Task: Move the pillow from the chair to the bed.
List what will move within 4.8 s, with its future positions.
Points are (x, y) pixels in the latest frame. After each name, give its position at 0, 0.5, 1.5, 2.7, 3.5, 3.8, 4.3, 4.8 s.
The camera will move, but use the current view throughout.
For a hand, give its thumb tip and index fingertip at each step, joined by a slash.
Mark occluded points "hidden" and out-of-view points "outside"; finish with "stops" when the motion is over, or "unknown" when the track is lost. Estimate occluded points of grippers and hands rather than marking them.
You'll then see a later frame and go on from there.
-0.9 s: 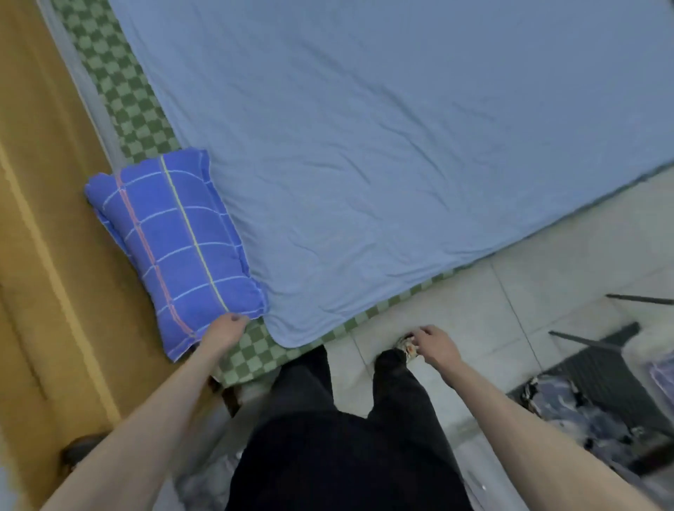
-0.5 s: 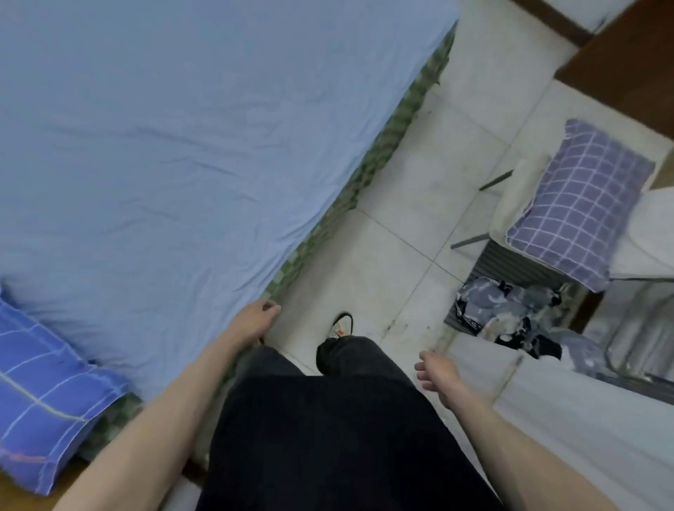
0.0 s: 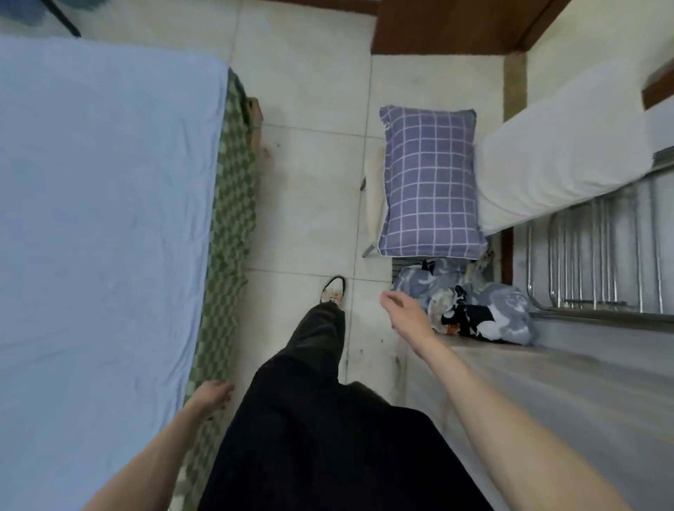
purple checked pillow: (431, 183) (431, 183) (431, 219) outside outside outside outside outside
left hand: (230, 394)/(228, 407) (453, 147)/(448, 156) (440, 160)/(416, 192) outside outside outside outside outside
right hand: (380, 299)/(378, 298) (499, 269)/(495, 280) (484, 174)/(484, 193) outside outside outside outside outside

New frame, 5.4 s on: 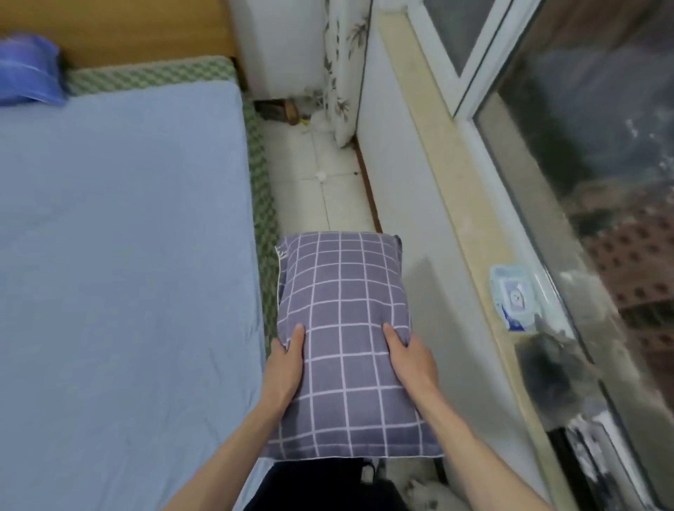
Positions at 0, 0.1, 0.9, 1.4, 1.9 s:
purple checked pillow: (345, 340) (336, 304) (285, 68) outside outside
left hand: (297, 323)/(284, 334) (290, 297)/(278, 311) (247, 56)/(243, 90) (158, 3)/(165, 36) outside/(104, 24)
right hand: (387, 322)/(401, 330) (374, 282)/(381, 298) (299, 37)/(308, 57) outside outside

